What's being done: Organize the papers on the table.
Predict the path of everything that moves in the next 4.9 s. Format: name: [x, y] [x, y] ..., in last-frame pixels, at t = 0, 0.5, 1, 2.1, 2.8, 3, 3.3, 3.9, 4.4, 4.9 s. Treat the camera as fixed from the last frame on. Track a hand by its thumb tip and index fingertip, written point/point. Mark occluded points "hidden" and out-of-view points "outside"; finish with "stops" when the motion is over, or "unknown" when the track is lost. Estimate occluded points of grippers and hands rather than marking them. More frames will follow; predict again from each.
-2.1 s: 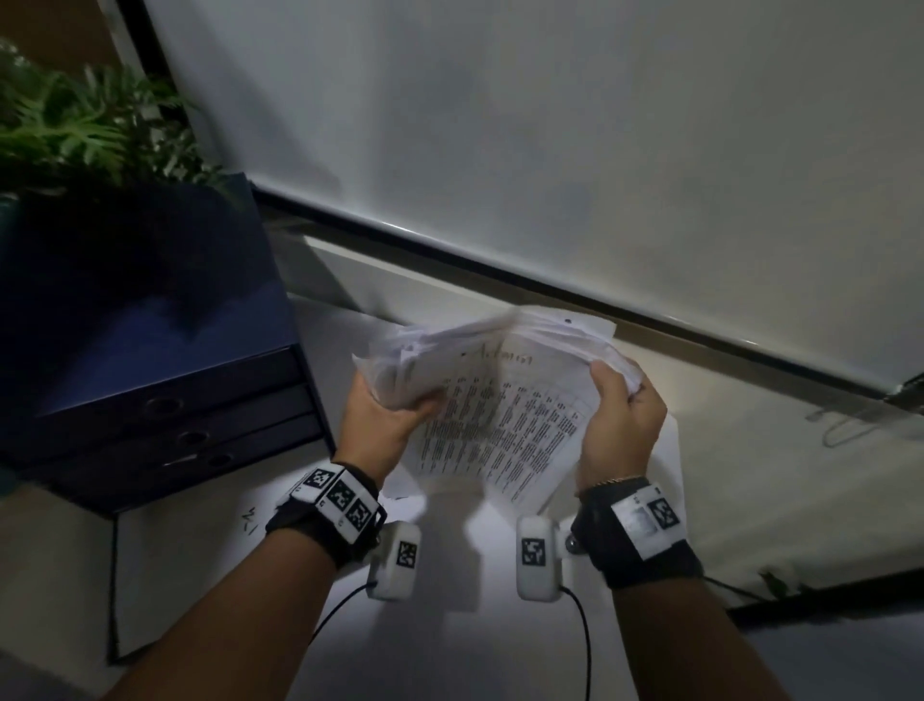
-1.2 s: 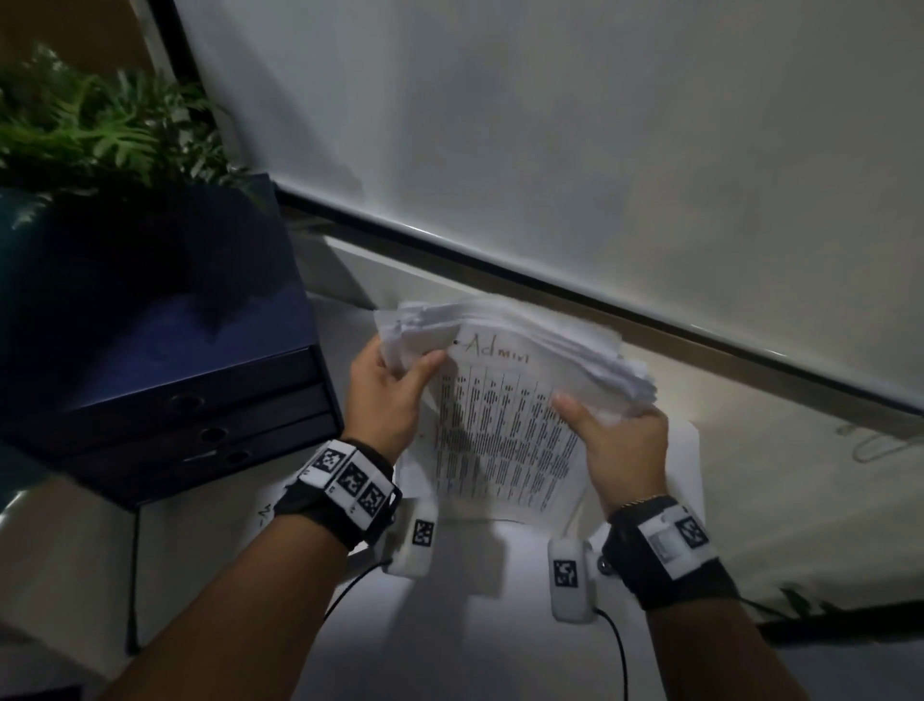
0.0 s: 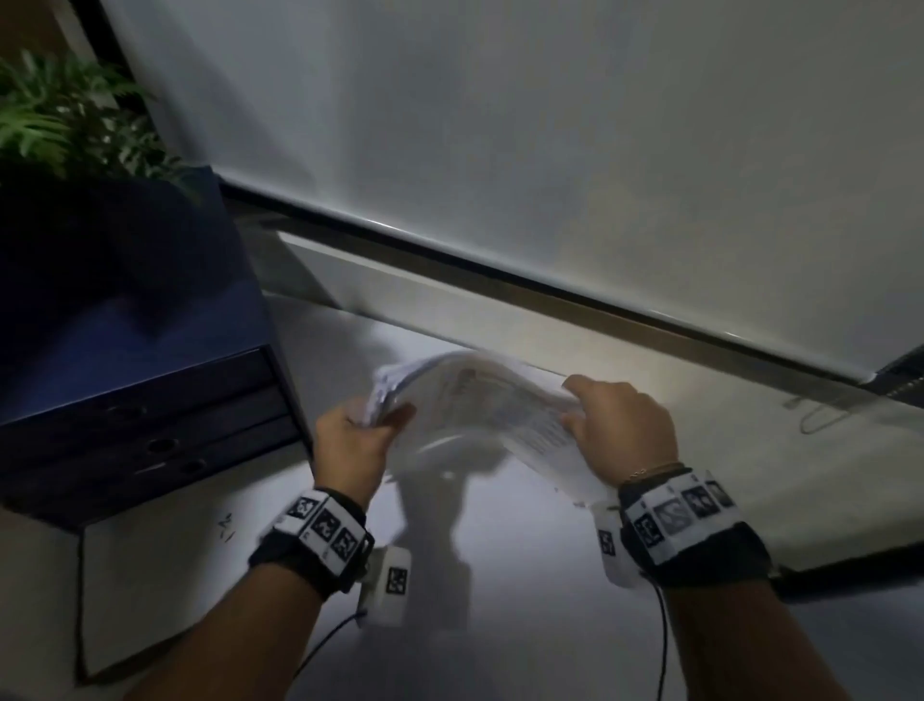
stack of printed papers marked Admin: [484, 405] [484, 425] [480, 496] [470, 507] [471, 532] [474, 529] [473, 493] [489, 418] stops
left hand: [414, 410]/[396, 420] [408, 389]/[383, 370] [413, 503]/[411, 516] [391, 420]/[389, 407] [412, 443]/[397, 440] [420, 439]/[402, 435] [416, 416]/[406, 421] [434, 373]/[410, 353] [446, 388]/[436, 354] [437, 384]/[425, 358]
right hand: [564, 409]/[563, 391] [549, 425]/[553, 418] [523, 527]/[530, 510] [527, 444]/[526, 424] [505, 477]/[516, 463] [513, 475]/[520, 443] [522, 438]/[526, 419] [533, 397]/[550, 376] [595, 335]/[603, 325] [592, 356]/[620, 326]

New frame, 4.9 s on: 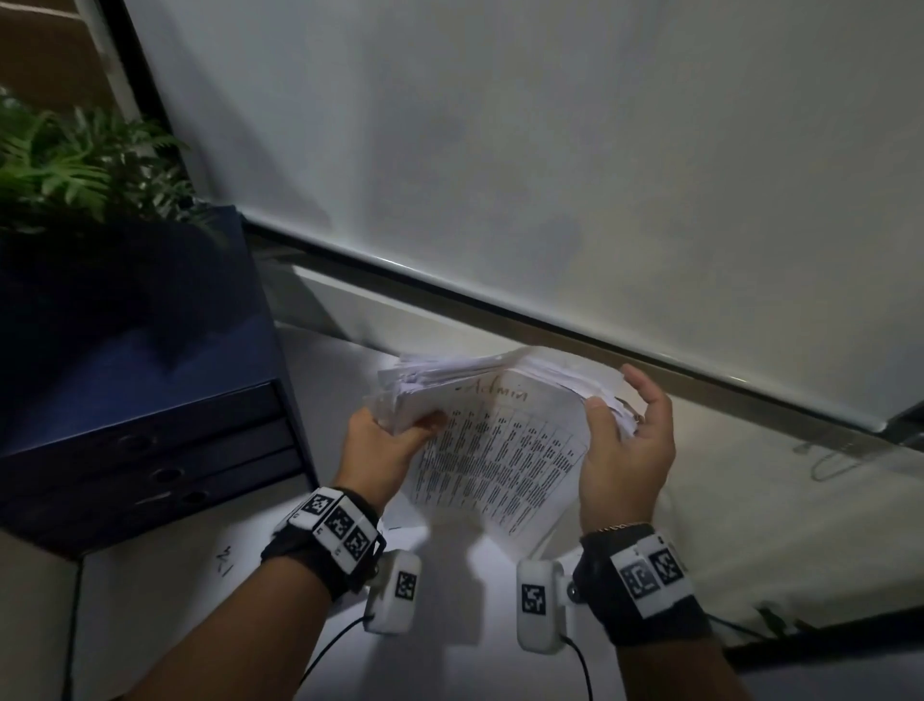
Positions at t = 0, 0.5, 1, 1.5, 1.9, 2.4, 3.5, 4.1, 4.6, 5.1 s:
stack of printed papers marked Admin: [495, 452] [484, 448] [479, 467] [466, 444] [438, 401] [511, 391] [490, 468] [485, 468] [479, 440] [485, 468]
left hand: [442, 421]/[430, 395] [426, 409]/[413, 392] [435, 400]/[399, 374] [384, 339]/[368, 344] [534, 408]/[554, 372] [450, 372]/[445, 363] [461, 448]/[434, 408] [440, 451]/[422, 425] [428, 414]/[410, 392] [430, 442]/[410, 407]
right hand: [595, 398]/[623, 369] [562, 412]/[619, 372] [522, 451]/[544, 421] [545, 491]/[546, 478] [589, 421]/[578, 414] [554, 419]/[662, 375] [515, 486]/[533, 458] [521, 481]/[534, 466] [505, 498]/[514, 496] [520, 479]/[544, 458]

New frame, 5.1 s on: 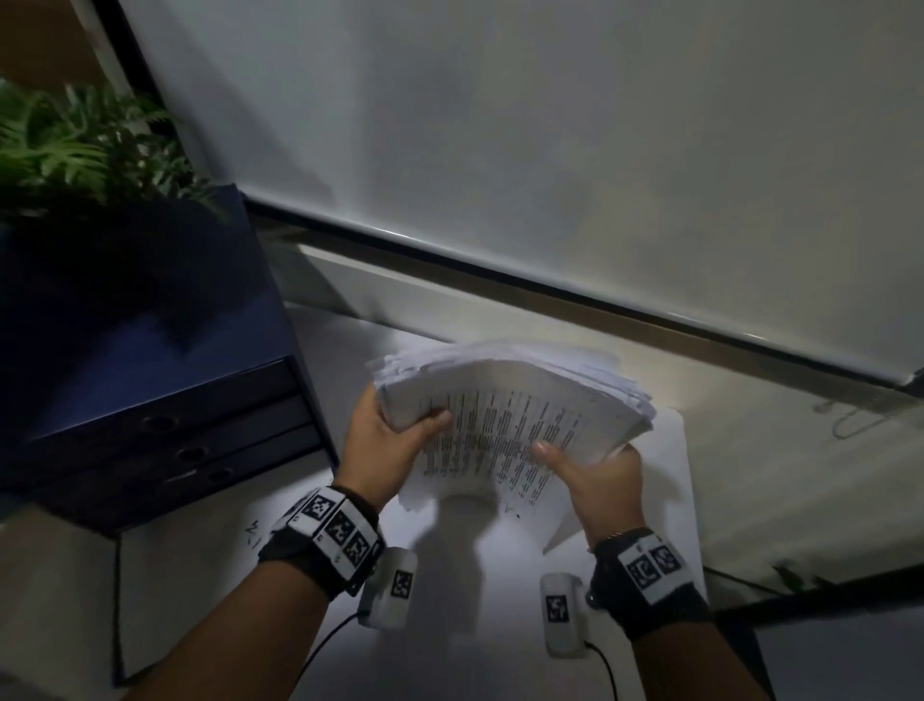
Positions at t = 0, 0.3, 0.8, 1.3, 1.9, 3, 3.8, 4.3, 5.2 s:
stack of printed papers marked Admin: [501, 437] [500, 435] [511, 432] [507, 431] [522, 490] [530, 431] [530, 450] [514, 459] [513, 460]
left hand: [445, 413]/[424, 379] [454, 399]/[438, 364] [455, 383]/[447, 360] [459, 401]/[431, 367] [451, 500]/[438, 510] [449, 438]/[437, 419] [448, 441]/[436, 421] [441, 422]/[437, 407] [468, 448]/[430, 410]
right hand: [536, 446]/[560, 424] [568, 387]/[600, 357] [570, 383]/[588, 367] [555, 403]/[576, 397] [594, 490]/[607, 498] [599, 439]/[618, 425] [613, 443]/[621, 437] [606, 453]/[609, 446] [555, 469]/[566, 441]

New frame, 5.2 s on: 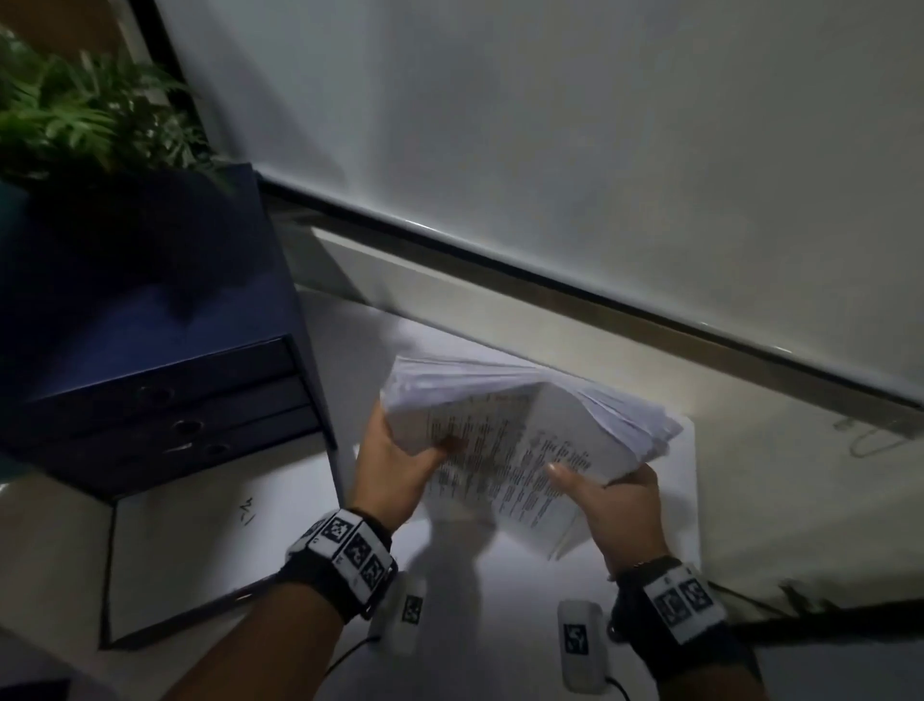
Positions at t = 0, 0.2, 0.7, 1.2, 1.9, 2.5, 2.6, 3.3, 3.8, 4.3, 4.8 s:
stack of printed papers marked Admin: [508, 455] [515, 454] [519, 449] [522, 441] [525, 414] [521, 405] [522, 428] [524, 448] [519, 458] [522, 467] [522, 442]
left hand: [462, 440]/[427, 399] [469, 443]/[450, 409] [464, 429]/[455, 409] [464, 414]/[460, 405] [448, 390]/[318, 340] [437, 395]/[424, 383] [442, 421]/[413, 400] [442, 430]/[431, 409] [444, 446]/[419, 414] [434, 422]/[435, 404] [494, 348]/[451, 264]
right hand: [551, 468]/[564, 440] [555, 462]/[569, 442] [558, 456]/[573, 433] [564, 455]/[574, 434] [638, 403]/[656, 367] [613, 452]/[628, 445] [606, 476]/[626, 460] [607, 486]/[623, 471] [612, 489]/[635, 468] [633, 482]/[648, 457] [572, 434]/[571, 418]

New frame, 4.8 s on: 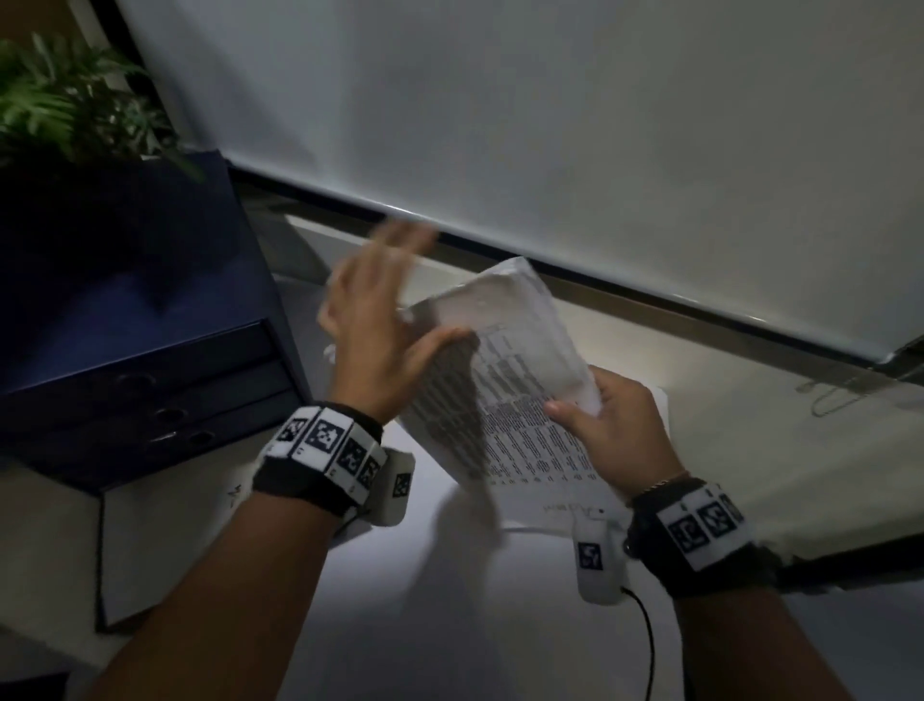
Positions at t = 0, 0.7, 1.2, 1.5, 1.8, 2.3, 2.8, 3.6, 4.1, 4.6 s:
stack of printed papers marked Admin: [498, 412] [499, 424] [502, 416] [498, 423] [499, 421] [528, 382] [490, 480] [503, 430] [509, 435] [470, 462]
left hand: [468, 323]/[422, 242] [454, 416]/[429, 380] [453, 400]/[439, 376] [455, 393]/[434, 353] [453, 378]/[441, 342] [438, 425]/[368, 429] [403, 488]/[393, 485] [429, 422]/[413, 406] [421, 370]/[416, 383] [489, 366]/[466, 356]
right hand: [546, 403]/[546, 389] [531, 427]/[550, 409] [540, 414]/[558, 395] [539, 411]/[561, 384] [545, 400]/[558, 383] [618, 374]/[625, 374] [583, 507]/[596, 488] [576, 438]/[591, 426] [597, 435]/[624, 407] [506, 442]/[510, 419]

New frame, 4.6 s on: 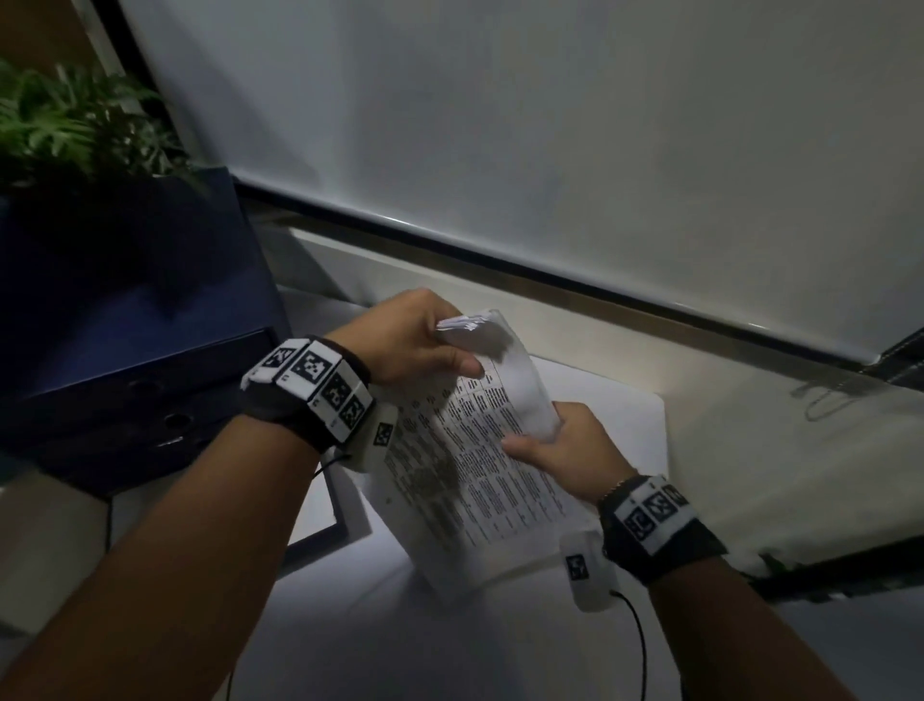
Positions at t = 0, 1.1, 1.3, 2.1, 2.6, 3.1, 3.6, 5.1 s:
stack of printed papers marked Admin: [465, 463] [488, 510] [485, 511] [504, 393] [493, 414] [495, 404] [489, 408] [468, 512]
left hand: [482, 370]/[460, 360] [442, 476]/[428, 480] [441, 460]/[416, 468] [425, 393]/[427, 375] [445, 354]/[424, 331] [427, 324]/[440, 315] [412, 343]/[423, 335] [411, 448]/[409, 468]
right hand: [500, 444]/[504, 422] [526, 494]/[543, 471] [521, 484]/[553, 452] [552, 417]/[564, 399] [536, 399]/[557, 389] [584, 341]/[588, 333] [521, 414]/[537, 411] [542, 507]/[542, 473]

